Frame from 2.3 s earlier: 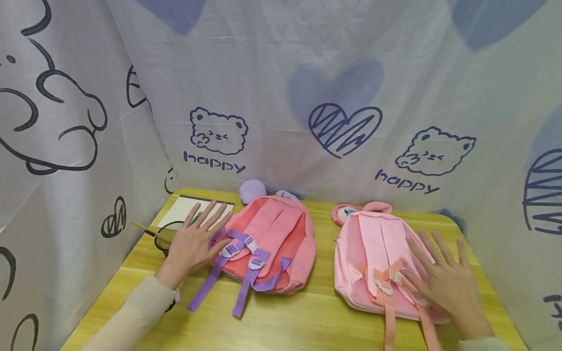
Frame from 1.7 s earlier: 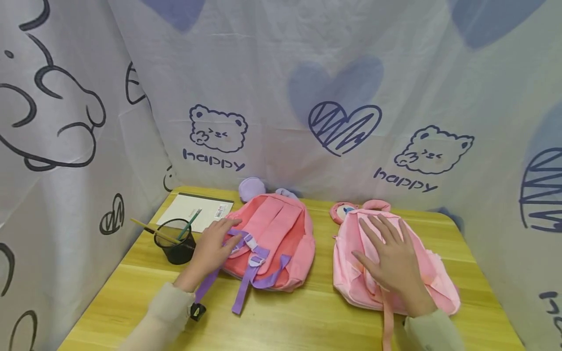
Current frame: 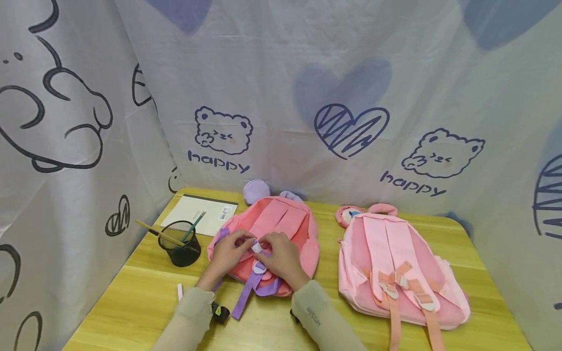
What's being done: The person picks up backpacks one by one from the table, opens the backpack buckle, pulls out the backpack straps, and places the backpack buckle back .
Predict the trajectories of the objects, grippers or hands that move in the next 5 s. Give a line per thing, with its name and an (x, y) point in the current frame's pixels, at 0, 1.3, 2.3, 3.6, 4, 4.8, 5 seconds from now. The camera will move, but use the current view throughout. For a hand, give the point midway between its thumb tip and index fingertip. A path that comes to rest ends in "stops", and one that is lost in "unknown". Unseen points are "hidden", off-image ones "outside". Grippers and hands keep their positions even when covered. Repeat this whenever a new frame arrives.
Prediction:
left hand: (255, 236) (261, 245) (264, 249) stops
right hand: (256, 245) (266, 250) (267, 252) stops

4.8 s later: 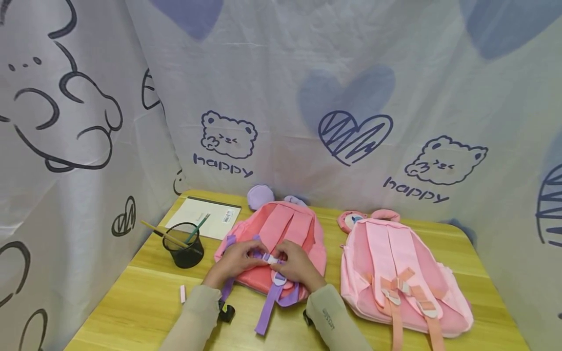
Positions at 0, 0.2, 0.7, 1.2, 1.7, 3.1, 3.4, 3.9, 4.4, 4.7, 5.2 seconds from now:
left hand: (267, 253) (266, 252) (266, 251) (264, 247) (263, 245) (260, 240) stops
right hand: (271, 259) (272, 258) (273, 257) (274, 255) (274, 255) (270, 245) (265, 244) stops

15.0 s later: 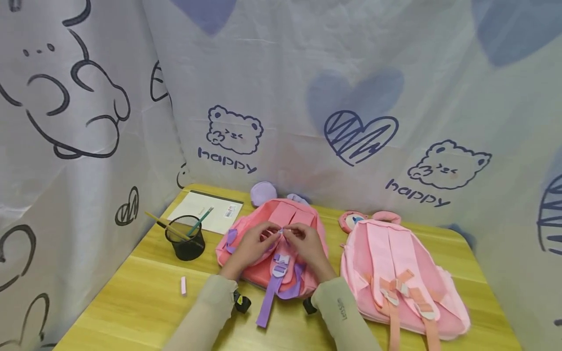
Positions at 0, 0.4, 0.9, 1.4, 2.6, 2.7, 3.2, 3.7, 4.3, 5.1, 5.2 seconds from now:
left hand: (279, 229) (277, 230) (274, 229) (274, 231) (277, 234) (277, 235) (276, 241) (276, 244) stops

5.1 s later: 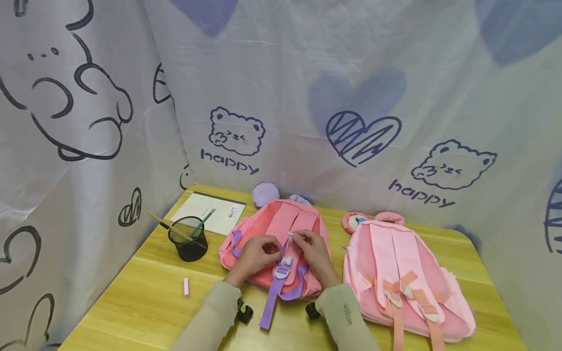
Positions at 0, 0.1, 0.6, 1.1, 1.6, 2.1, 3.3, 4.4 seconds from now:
left hand: (280, 249) (281, 248) (281, 244) (281, 245) (281, 245) (281, 246) (289, 246) (394, 280)
right hand: (291, 231) (292, 231) (297, 230) (302, 234) (304, 239) (304, 240) (319, 240) (399, 283)

